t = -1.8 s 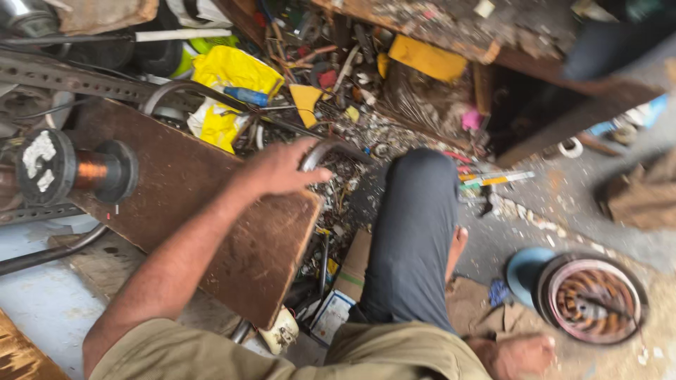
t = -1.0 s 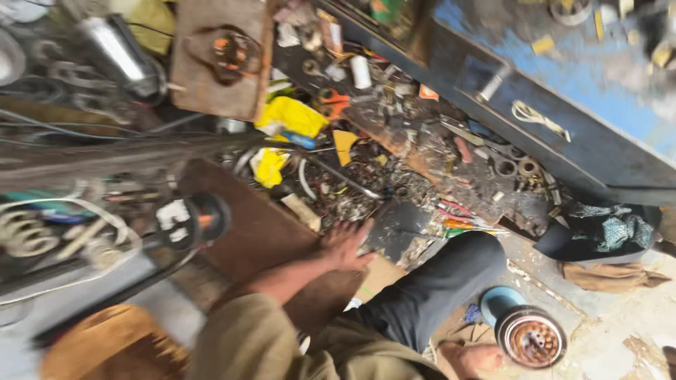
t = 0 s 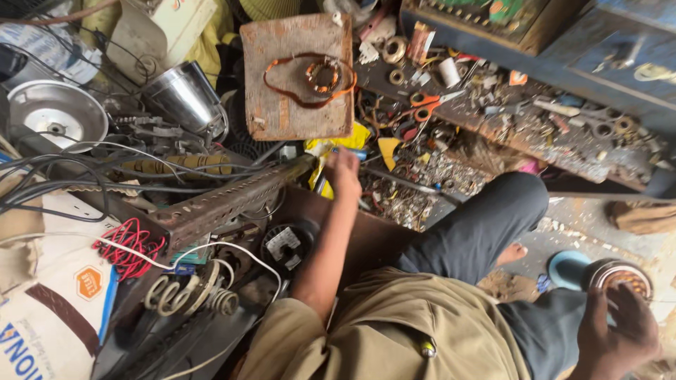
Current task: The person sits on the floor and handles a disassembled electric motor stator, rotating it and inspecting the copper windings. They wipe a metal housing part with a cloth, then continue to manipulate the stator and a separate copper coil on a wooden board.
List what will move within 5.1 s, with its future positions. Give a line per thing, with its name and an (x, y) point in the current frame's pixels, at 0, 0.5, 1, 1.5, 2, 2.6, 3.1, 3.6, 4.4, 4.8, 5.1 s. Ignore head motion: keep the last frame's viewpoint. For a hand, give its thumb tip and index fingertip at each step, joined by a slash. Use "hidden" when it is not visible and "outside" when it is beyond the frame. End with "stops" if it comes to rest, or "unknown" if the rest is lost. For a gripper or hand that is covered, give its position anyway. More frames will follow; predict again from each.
square plywood board: (298, 77) (299, 78) (299, 81) (299, 78) (292, 62) (371, 100) (520, 183) (535, 187) (578, 185) (552, 184) (555, 186)
small stator with copper windings: (323, 75) (323, 75) (323, 75) (323, 75) (323, 75) (323, 75) (323, 75) (323, 75) (532, 236) (524, 224) (518, 216)
left hand: (345, 149)/(346, 152) (267, 78)/(246, 70) (275, 64)/(259, 65) (250, 70)/(250, 82) (224, 59)/(225, 67) (286, 98)/(288, 97) (453, 141)/(452, 140) (477, 142)/(471, 137) (498, 160)/(498, 130) (475, 152)/(475, 136) (474, 151)/(478, 134)
right hand: (595, 295)/(613, 293) (562, 278)/(577, 273) (527, 246)/(544, 236) (350, 126)/(352, 121) (343, 136)/(345, 128) (418, 206)/(421, 187) (528, 274)/(530, 260) (531, 268)/(529, 255) (574, 235)/(593, 229) (577, 224)/(588, 219) (576, 213)/(596, 205)

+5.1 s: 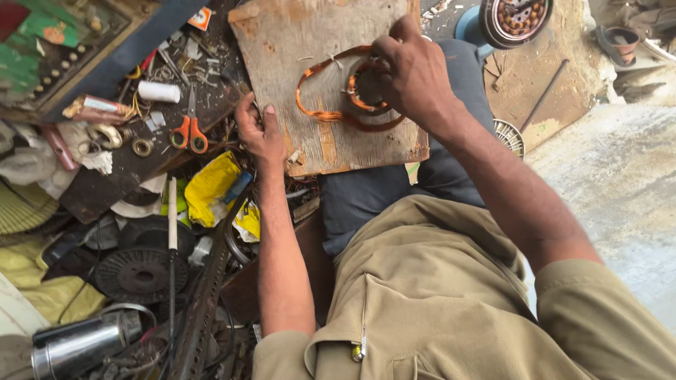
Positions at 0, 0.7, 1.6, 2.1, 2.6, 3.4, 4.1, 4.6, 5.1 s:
square plywood board: (332, 80) (336, 126) stops
small stator with copper windings: (371, 85) (381, 93) (349, 155) (336, 184) (228, 231) (337, 152) (343, 120) (338, 124) (320, 145)
copper wire coil loop: (349, 89) (349, 89) (349, 89) (349, 89) (379, 89) (515, 58) (469, 94) stops
left hand: (268, 107)/(250, 93) (266, 115)/(243, 99) (348, 179)/(318, 147) (330, 194)/(302, 161) (221, 244)/(159, 231) (341, 164)/(302, 122) (355, 131)/(318, 94) (344, 139)/(309, 104) (337, 164)/(289, 139)
right hand: (375, 72)/(377, 48) (389, 81)/(394, 59) (367, 162)/(359, 130) (372, 163)/(360, 130) (316, 114)/(322, 102) (561, 40)/(548, 39) (435, 130)/(437, 123) (440, 126)/(443, 123) (438, 125)/(443, 125)

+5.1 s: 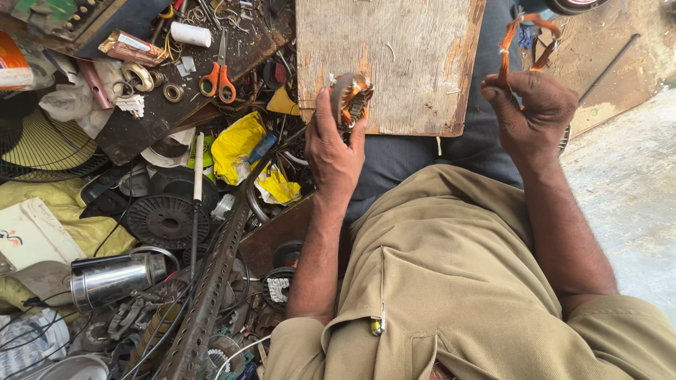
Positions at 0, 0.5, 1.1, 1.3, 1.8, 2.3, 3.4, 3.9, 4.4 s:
copper wire coil loop: (528, 49) (527, 46) (476, 69) (457, 66) (447, 85) stops
left hand: (367, 122)/(321, 89) (359, 118)/(312, 89) (399, 118)/(365, 75) (408, 108)/(382, 63) (396, 117)/(387, 82) (383, 104)/(369, 72) (374, 108)/(364, 78) (357, 118)/(346, 91) (401, 117)/(388, 91)
right hand: (485, 86)/(490, 86) (484, 87)/(489, 86) (436, 118)/(438, 114) (420, 129)/(419, 118) (412, 96)/(403, 77) (404, 91)/(400, 81) (407, 80)/(404, 75) (407, 75)/(403, 68) (405, 75)/(402, 68)

